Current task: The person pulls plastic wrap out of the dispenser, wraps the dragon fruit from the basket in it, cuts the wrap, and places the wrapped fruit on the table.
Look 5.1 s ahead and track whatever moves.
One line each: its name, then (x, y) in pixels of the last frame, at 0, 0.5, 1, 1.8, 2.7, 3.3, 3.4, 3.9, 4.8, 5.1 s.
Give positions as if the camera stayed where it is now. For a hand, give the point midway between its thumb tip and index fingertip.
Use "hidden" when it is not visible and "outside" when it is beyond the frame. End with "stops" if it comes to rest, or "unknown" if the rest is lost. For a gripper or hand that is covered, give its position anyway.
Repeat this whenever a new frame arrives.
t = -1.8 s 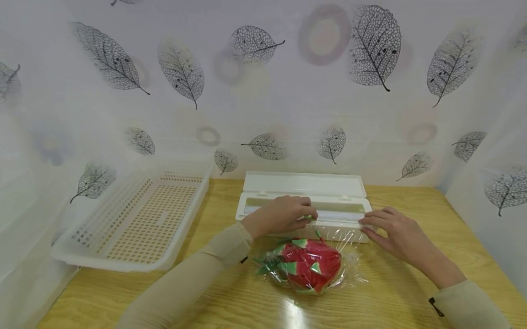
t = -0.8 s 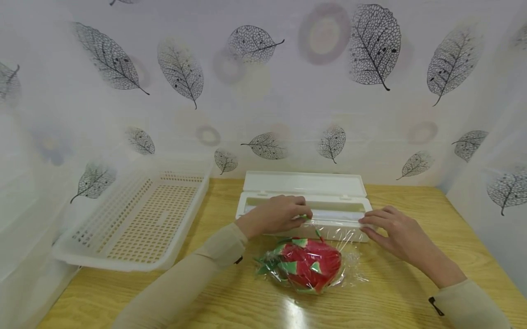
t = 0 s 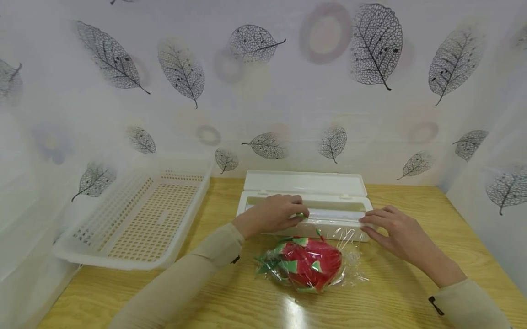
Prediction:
left hand: (305, 221) (303, 221) (301, 221) (299, 213) (296, 213) (293, 213) stops
right hand: (363, 227) (362, 227) (362, 226) (356, 219) stops

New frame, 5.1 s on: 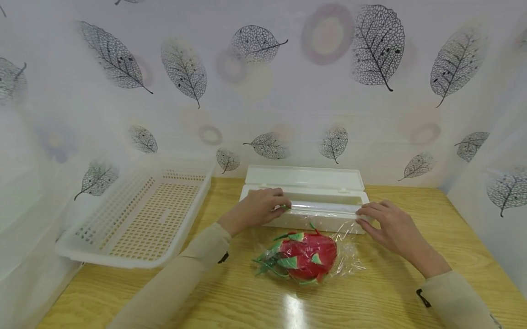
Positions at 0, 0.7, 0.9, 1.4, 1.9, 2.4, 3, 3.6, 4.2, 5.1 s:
left hand: (287, 212) (285, 212) (285, 212) (283, 212) (280, 211) (278, 211) (276, 211) stops

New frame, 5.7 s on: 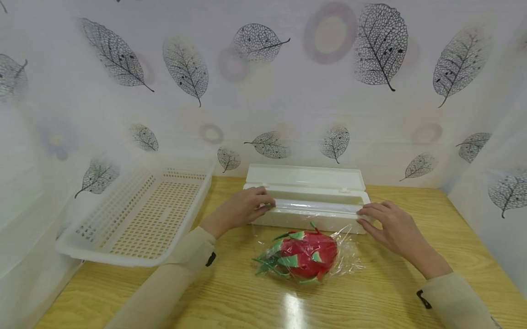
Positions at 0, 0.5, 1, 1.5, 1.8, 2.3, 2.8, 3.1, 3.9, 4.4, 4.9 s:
left hand: (272, 210) (270, 210) (267, 210) (264, 210) (263, 210) (261, 210) (259, 210) (257, 210) (255, 209) (253, 208) (250, 207)

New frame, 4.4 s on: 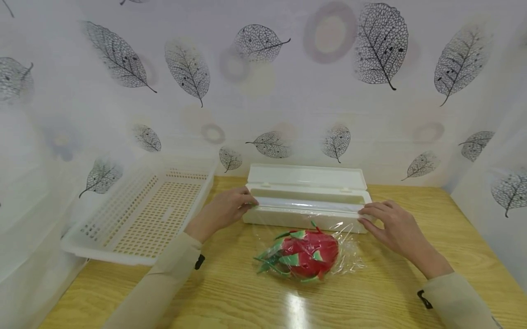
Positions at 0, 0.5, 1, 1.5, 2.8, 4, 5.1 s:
red and green dragon fruit: (306, 254) (306, 254) (306, 254) (306, 254) (310, 265) (305, 272) (305, 272)
sheet of clear plastic wrap: (312, 248) (312, 248) (312, 248) (312, 248) (314, 259) (306, 260) (307, 264)
left hand: (254, 208) (251, 207) (248, 207) (253, 222) (281, 264) (254, 227) (249, 236)
right hand: (360, 218) (358, 217) (358, 217) (365, 223) (334, 266) (349, 239) (351, 241)

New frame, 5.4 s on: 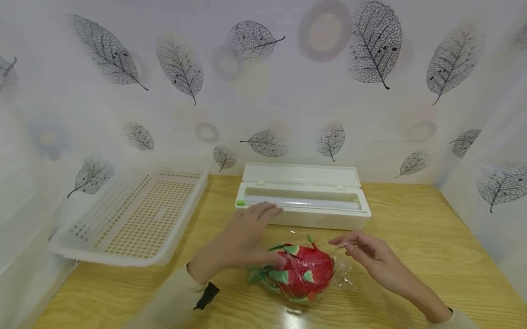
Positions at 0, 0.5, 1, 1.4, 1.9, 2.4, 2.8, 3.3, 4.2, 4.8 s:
red and green dragon fruit: (301, 271) (300, 271) (300, 271) (299, 271) (301, 266) (299, 251) (301, 253) (301, 267) stops
sheet of clear plastic wrap: (304, 265) (304, 267) (303, 267) (303, 268) (308, 263) (308, 251) (308, 253) (303, 267) stops
left hand: (285, 235) (304, 245) (297, 250) (295, 238) (312, 288) (313, 249) (314, 250) (302, 240) (267, 245) (273, 275)
right hand: (343, 247) (345, 250) (325, 252) (328, 248) (329, 239) (326, 237) (327, 244) (324, 265) (310, 268) (322, 268)

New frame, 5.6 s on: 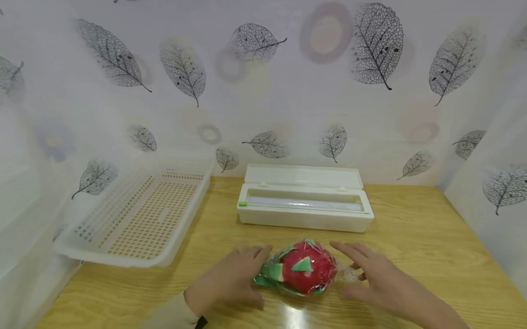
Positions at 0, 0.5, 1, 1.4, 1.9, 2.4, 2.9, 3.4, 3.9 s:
left hand: (270, 275) (264, 276) (280, 278) (282, 280) (295, 269) (301, 271) (270, 271) (264, 277) (263, 273)
right hand: (333, 267) (335, 266) (328, 266) (337, 271) (319, 263) (310, 258) (332, 264) (338, 267) (339, 268)

